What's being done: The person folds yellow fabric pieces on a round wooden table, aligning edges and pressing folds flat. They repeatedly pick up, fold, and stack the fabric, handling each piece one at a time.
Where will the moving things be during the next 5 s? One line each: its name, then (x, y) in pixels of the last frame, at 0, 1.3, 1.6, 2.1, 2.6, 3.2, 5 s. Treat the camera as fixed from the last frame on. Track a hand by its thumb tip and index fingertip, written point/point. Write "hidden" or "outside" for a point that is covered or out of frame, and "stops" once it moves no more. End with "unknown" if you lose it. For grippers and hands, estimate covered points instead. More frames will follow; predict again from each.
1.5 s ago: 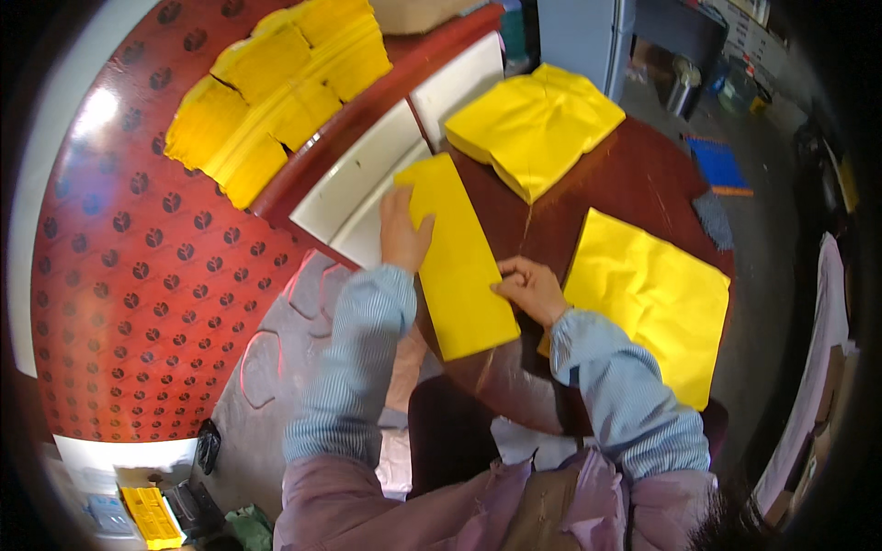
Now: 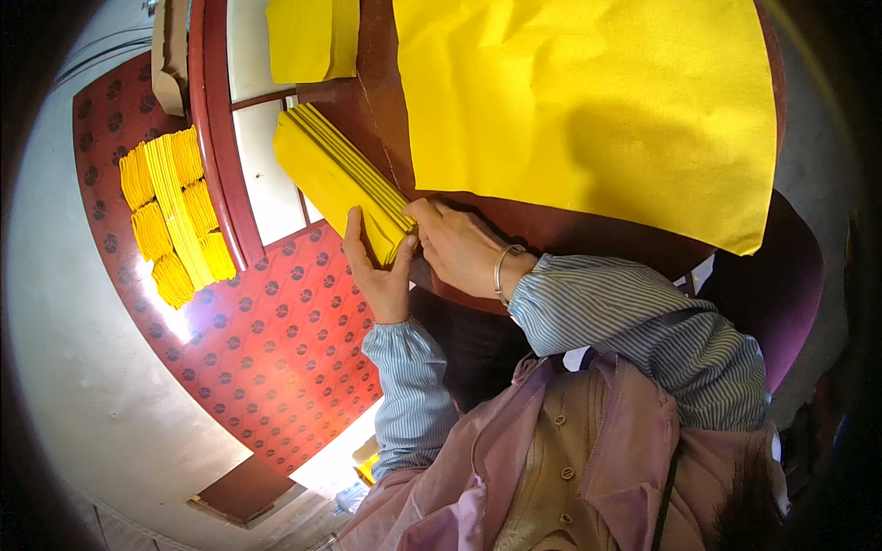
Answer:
stack of flat yellow sheets: (586, 103) (586, 103) (586, 103) (586, 103) (586, 103) (586, 103) (545, 71)
left hand: (411, 240)/(356, 211) (374, 248)/(350, 220) (371, 250)/(351, 222) (391, 241)/(351, 221) (376, 243)/(354, 224) (393, 238)/(353, 220) (543, 135)/(494, 101)
right hand: (425, 243)/(415, 219) (418, 262)/(410, 225) (413, 265)/(406, 239) (407, 283)/(392, 247) (402, 247)/(410, 229) (409, 271)/(402, 226) (761, 162)/(761, 155)

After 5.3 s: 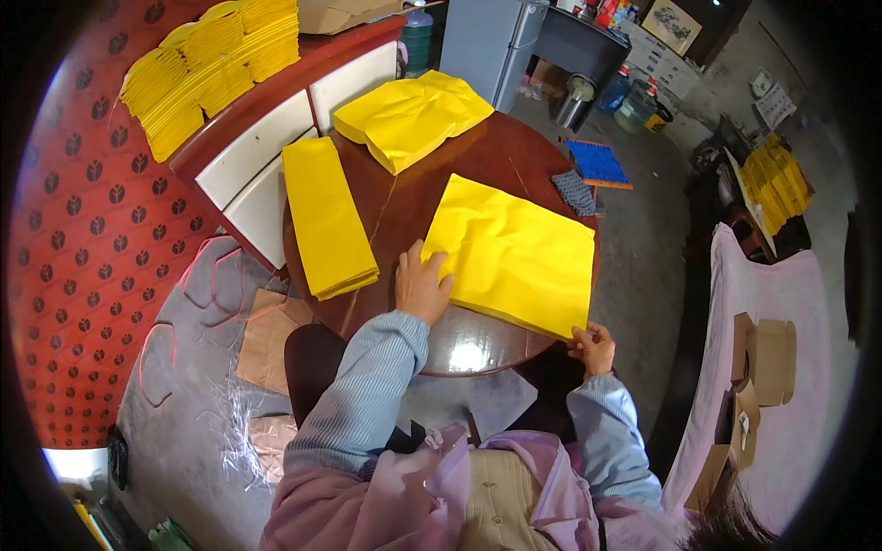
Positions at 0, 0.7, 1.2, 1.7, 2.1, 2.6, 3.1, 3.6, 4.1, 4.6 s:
stack of flat yellow sheets: (514, 252) (522, 282) (512, 289) (496, 242) (508, 244) stops
left hand: (449, 281)/(443, 257) (468, 269)/(456, 230) (450, 359)/(437, 315) (465, 349)/(468, 319) (463, 316)/(471, 297) (497, 273)/(502, 247) (485, 264)/(487, 235) (517, 298)/(528, 290) (506, 305)/(521, 296) (509, 315)/(531, 310)
right hand: (575, 328)/(582, 325) (607, 299)/(607, 294) (571, 240)/(573, 225) (495, 170)/(490, 156) (563, 187)/(571, 169) (590, 244)/(601, 225) (557, 309)/(556, 295) (572, 274)/(572, 266) (579, 205)/(580, 200) (565, 293)/(569, 281)

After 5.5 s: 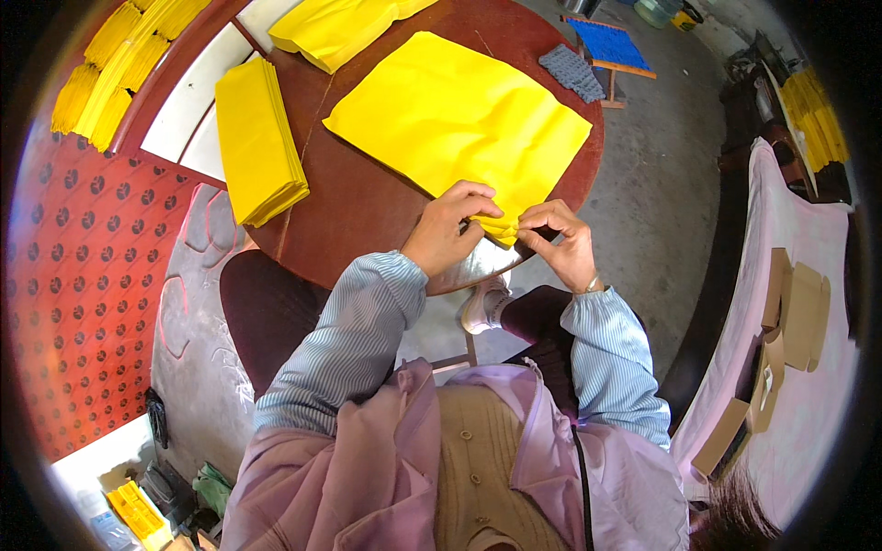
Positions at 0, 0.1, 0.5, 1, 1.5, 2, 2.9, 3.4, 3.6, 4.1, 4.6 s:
left hand: (476, 225)/(493, 215) (482, 226)/(493, 216) (490, 215)/(489, 209) (484, 223)/(491, 213) (491, 214)/(489, 206) (489, 224)/(492, 213) (484, 217)/(491, 212) (492, 215)/(489, 205) (491, 214)/(488, 206) (491, 215)/(491, 208) (488, 225)/(494, 213)

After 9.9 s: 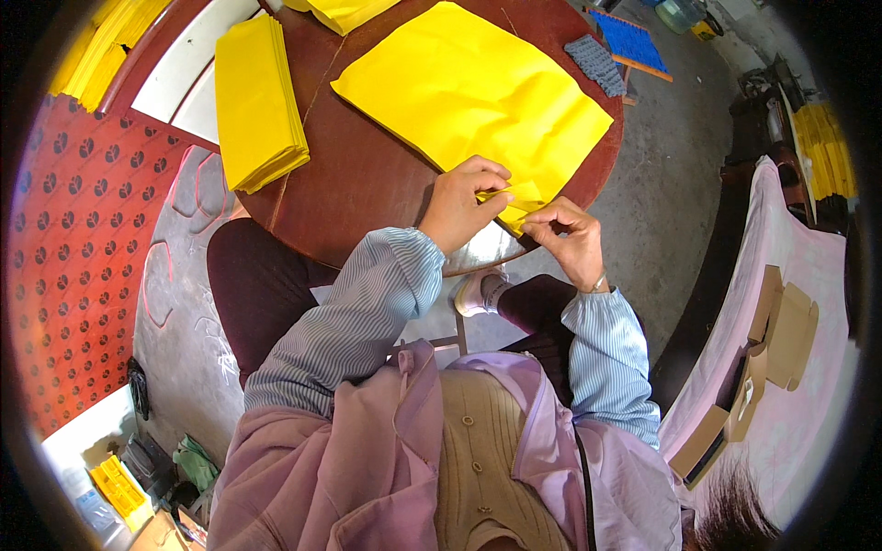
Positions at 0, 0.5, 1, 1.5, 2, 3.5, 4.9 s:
right hand: (526, 228)/(528, 221) (532, 225)/(533, 225) (534, 225)/(535, 224) (532, 216)/(536, 214) (533, 214)/(535, 213) (573, 191)/(579, 182) (528, 222)/(532, 215)

